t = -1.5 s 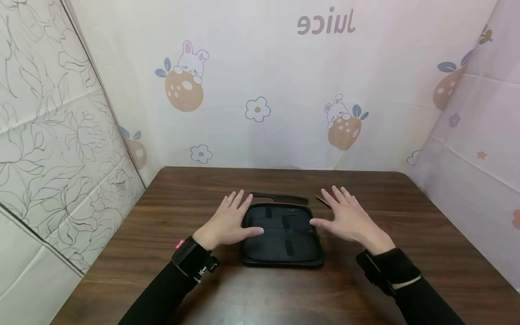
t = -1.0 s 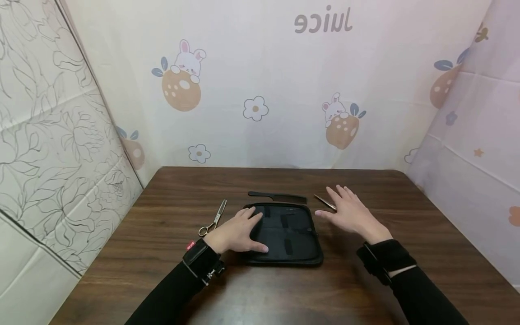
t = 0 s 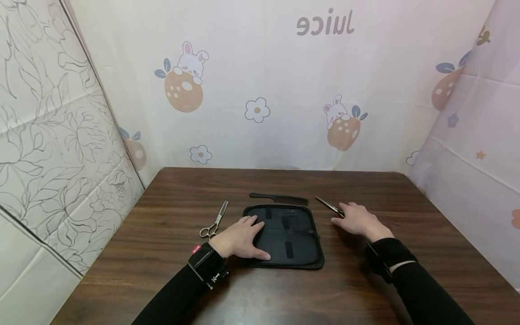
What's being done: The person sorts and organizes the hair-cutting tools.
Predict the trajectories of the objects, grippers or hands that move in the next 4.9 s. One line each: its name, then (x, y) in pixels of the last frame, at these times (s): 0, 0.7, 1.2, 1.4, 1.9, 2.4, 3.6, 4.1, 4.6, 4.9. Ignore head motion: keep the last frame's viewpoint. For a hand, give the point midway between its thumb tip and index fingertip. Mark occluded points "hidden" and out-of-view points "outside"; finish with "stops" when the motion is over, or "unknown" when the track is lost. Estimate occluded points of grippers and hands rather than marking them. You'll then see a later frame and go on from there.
silver straight-blade hair scissors: (337, 211) (337, 210) (338, 212) (338, 214) (334, 213) (327, 212) (308, 205) (300, 200) (294, 202) (290, 202)
right hand: (345, 213) (353, 220) (354, 223) (354, 224) (350, 225) (340, 223) (317, 212) (308, 206) (300, 207) (297, 209)

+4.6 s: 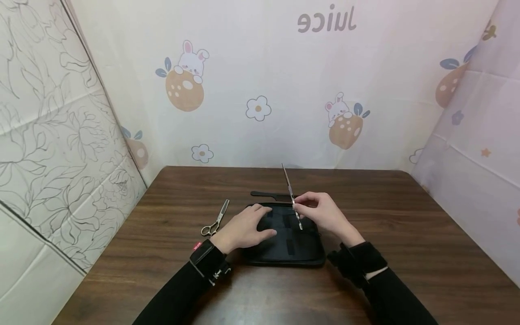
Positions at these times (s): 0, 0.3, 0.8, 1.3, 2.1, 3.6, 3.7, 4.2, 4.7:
silver straight-blade hair scissors: (293, 200) (289, 202) (285, 201) (280, 201) (276, 198) (270, 197) stops
left hand: (281, 221) (286, 209) (292, 204) (290, 203) (287, 200) (280, 202) (280, 203) (278, 204) (274, 205)
right hand: (301, 206) (298, 208) (292, 208) (288, 211) (293, 214) (305, 239) stops

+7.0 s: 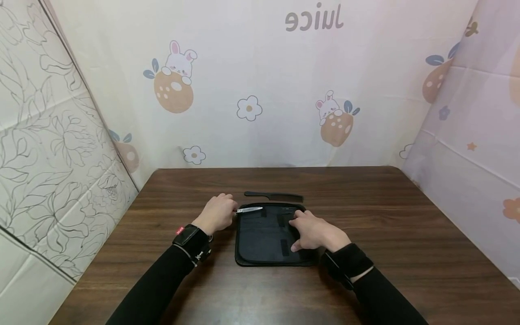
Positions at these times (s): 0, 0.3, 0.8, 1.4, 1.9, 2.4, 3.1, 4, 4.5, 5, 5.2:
left hand: (243, 214) (242, 215) (241, 217) (242, 216) (244, 215) (245, 215) (249, 214) (250, 213) stops

